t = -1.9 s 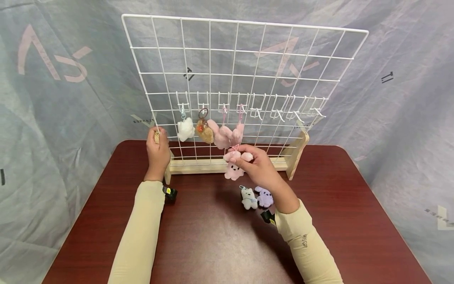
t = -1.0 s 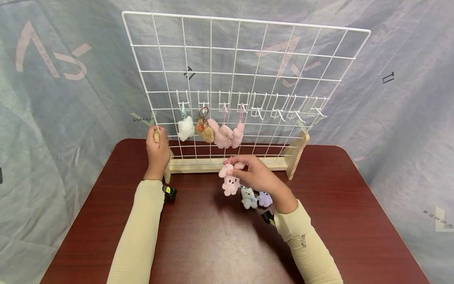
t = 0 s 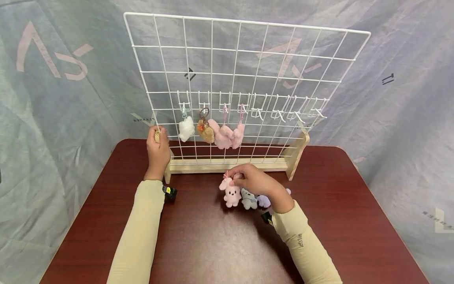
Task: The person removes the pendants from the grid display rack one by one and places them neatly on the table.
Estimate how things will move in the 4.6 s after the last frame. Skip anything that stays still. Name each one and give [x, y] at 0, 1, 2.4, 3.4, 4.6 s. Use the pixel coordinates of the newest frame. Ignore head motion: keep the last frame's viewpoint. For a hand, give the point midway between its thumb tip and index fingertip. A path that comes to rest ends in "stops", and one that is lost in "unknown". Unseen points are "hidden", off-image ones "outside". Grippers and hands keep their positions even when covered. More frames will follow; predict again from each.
right hand: [230, 181] [230, 185] [236, 188] [237, 146] [235, 139]

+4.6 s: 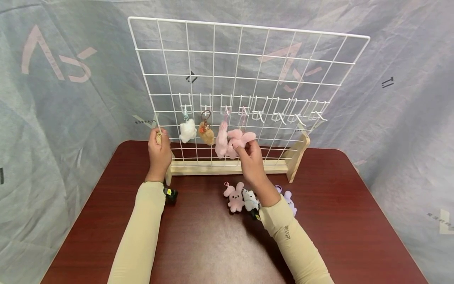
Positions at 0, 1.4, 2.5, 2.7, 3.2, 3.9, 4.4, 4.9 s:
pink plush bunny keychain: [238, 144] [237, 149] [227, 156] [224, 159] [220, 168] [215, 185] [216, 190] [218, 197]
right hand: [236, 141] [239, 132] [229, 155] [226, 158] [220, 163] [214, 173] [215, 181] [218, 190]

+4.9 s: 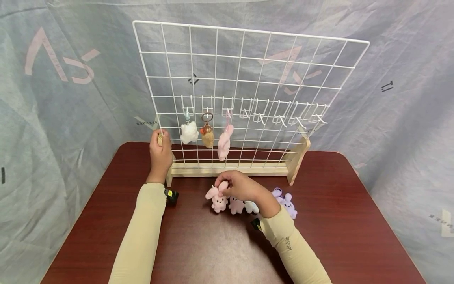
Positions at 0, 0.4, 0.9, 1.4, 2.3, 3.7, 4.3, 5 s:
pink plush bunny keychain: [225, 143] [225, 143] [225, 143] [225, 143] [225, 143] [234, 148] [231, 151] [231, 155]
right hand: [219, 191] [221, 193] [221, 191] [220, 189] [224, 157] [232, 145] [231, 146] [228, 150]

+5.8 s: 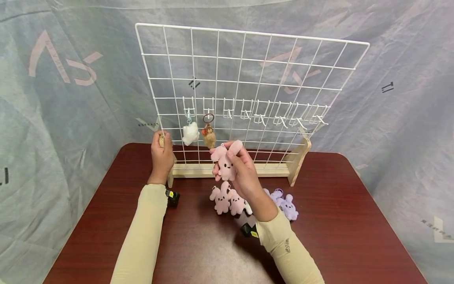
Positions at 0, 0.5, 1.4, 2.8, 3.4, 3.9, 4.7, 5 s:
pink plush bunny keychain: [226, 163] [221, 168] [203, 184] [205, 203] stops
right hand: [227, 150] [219, 154] [206, 171] [207, 190] [207, 191] [206, 175] [214, 148] [212, 142]

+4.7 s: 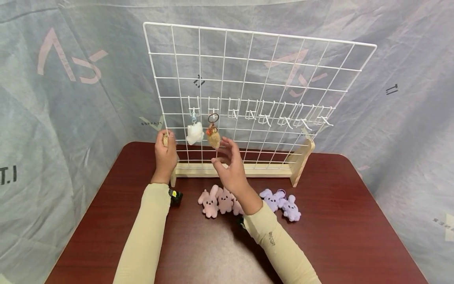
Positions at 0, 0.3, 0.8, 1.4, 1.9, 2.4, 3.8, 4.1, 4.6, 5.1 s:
brown plush capybara keychain: [214, 138] [214, 138] [213, 137] [209, 142] [209, 146] [210, 147] [209, 164] [203, 171] [194, 177] [195, 187]
right hand: [218, 148] [216, 142] [213, 137] [208, 137] [207, 139] [208, 140] [207, 166] [200, 169] [194, 173] [194, 187]

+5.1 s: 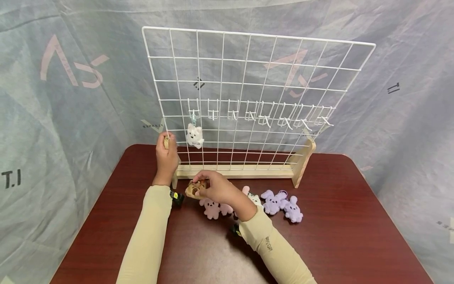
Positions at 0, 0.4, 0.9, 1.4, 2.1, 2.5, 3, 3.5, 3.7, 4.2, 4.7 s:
brown plush capybara keychain: [196, 189] [194, 198] [194, 203] [194, 205] [198, 207] stops
right hand: [195, 189] [195, 197] [194, 201] [195, 203] [203, 201] [206, 201] [196, 178] [196, 147] [193, 143] [189, 133] [189, 131]

